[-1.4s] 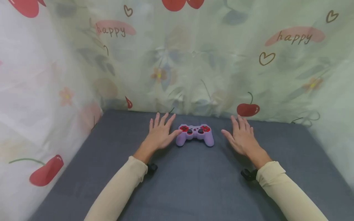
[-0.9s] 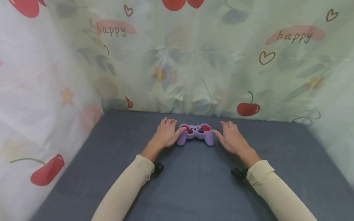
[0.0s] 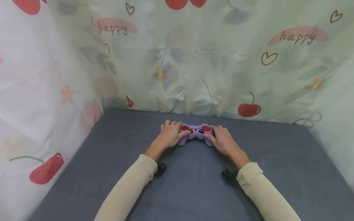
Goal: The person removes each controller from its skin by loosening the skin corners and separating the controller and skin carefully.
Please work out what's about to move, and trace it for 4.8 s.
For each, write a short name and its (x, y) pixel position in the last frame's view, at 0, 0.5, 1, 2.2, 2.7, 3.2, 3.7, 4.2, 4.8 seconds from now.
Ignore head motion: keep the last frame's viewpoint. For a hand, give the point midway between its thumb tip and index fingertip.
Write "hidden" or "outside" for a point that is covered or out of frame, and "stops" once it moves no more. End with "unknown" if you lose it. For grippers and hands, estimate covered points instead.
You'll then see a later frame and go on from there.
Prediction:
red game controller: (196, 131) (196, 130) (198, 124) (206, 107) (209, 107) (205, 111) (203, 114) (206, 117) (206, 121)
purple silicone controller skin: (196, 133) (196, 132) (198, 126) (206, 108) (209, 108) (205, 112) (203, 115) (206, 119) (205, 124)
left hand: (186, 126) (187, 126) (188, 119) (194, 102) (196, 101) (197, 107) (197, 109) (200, 110) (201, 113)
right hand: (207, 129) (207, 129) (209, 125) (221, 108) (224, 109) (221, 114) (220, 117) (217, 117) (214, 124)

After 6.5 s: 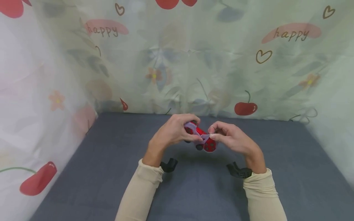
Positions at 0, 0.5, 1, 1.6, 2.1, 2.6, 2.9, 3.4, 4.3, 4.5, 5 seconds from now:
red game controller: (200, 135) (204, 135) (204, 134) (202, 131) (198, 123) (198, 123) (198, 121) (197, 123) (193, 117) (192, 116) (189, 114)
purple silicone controller skin: (199, 136) (203, 137) (202, 136) (202, 132) (198, 127) (198, 126) (198, 125) (197, 126) (193, 120) (193, 119) (190, 117)
left hand: (200, 132) (203, 131) (202, 132) (201, 128) (196, 120) (195, 118) (194, 115) (195, 119) (190, 113) (189, 112) (186, 109)
right hand: (210, 135) (217, 134) (217, 133) (220, 132) (221, 135) (217, 132) (217, 133) (215, 130) (211, 121) (212, 118) (211, 120)

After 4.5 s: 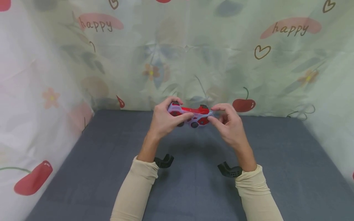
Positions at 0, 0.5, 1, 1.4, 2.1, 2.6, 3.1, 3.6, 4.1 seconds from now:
red game controller: (190, 114) (187, 112) (151, 98) (175, 106) (192, 115) (191, 112) (188, 110) (188, 109) (192, 114)
purple silicone controller skin: (191, 117) (188, 115) (154, 101) (177, 108) (192, 117) (192, 115) (190, 113) (190, 113) (193, 117)
left hand: (187, 109) (184, 106) (152, 96) (172, 104) (188, 111) (188, 107) (184, 105) (184, 103) (188, 107)
right hand: (210, 115) (209, 118) (214, 124) (209, 118) (210, 112) (212, 111) (212, 116) (211, 119) (213, 120)

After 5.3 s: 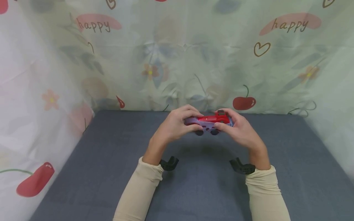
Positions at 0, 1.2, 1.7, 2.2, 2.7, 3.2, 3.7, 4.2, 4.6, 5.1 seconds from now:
red game controller: (207, 122) (207, 127) (203, 125) (205, 131) (208, 132) (206, 132) (214, 124) (215, 122) (216, 121) (216, 118)
purple silicone controller skin: (207, 126) (206, 130) (202, 127) (204, 132) (207, 134) (205, 133) (213, 127) (214, 127) (216, 125) (216, 124)
left hand: (202, 123) (198, 118) (194, 114) (197, 118) (198, 115) (186, 107) (194, 114) (196, 124) (197, 126) (199, 125)
right hand: (214, 118) (212, 127) (209, 126) (210, 132) (213, 134) (213, 132) (220, 125) (222, 122) (223, 118) (224, 114)

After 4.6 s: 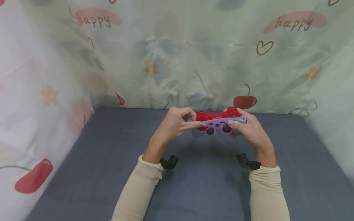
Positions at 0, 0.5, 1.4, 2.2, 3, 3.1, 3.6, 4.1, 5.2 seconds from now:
red game controller: (217, 120) (217, 117) (217, 114) (220, 112) (213, 113) (211, 113) (208, 109) (207, 111) (208, 116)
purple silicone controller skin: (217, 125) (217, 123) (217, 119) (219, 117) (213, 119) (211, 118) (206, 114) (203, 117) (207, 122)
left hand: (198, 125) (200, 124) (199, 122) (203, 118) (205, 112) (204, 111) (200, 108) (199, 108) (204, 118)
right hand: (224, 117) (225, 114) (224, 112) (227, 110) (221, 111) (220, 110) (218, 110) (215, 117) (214, 125)

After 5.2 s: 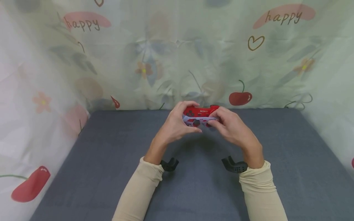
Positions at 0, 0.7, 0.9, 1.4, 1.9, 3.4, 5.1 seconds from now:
red game controller: (202, 115) (193, 107) (192, 106) (194, 108) (194, 106) (205, 110) hidden
purple silicone controller skin: (201, 121) (193, 115) (192, 116) (194, 117) (193, 114) (204, 119) hidden
left hand: (199, 116) (188, 107) (187, 106) (189, 108) (189, 107) (200, 116) (188, 105)
right hand: (208, 123) (204, 122) (204, 125) (205, 124) (205, 118) (216, 100) unknown

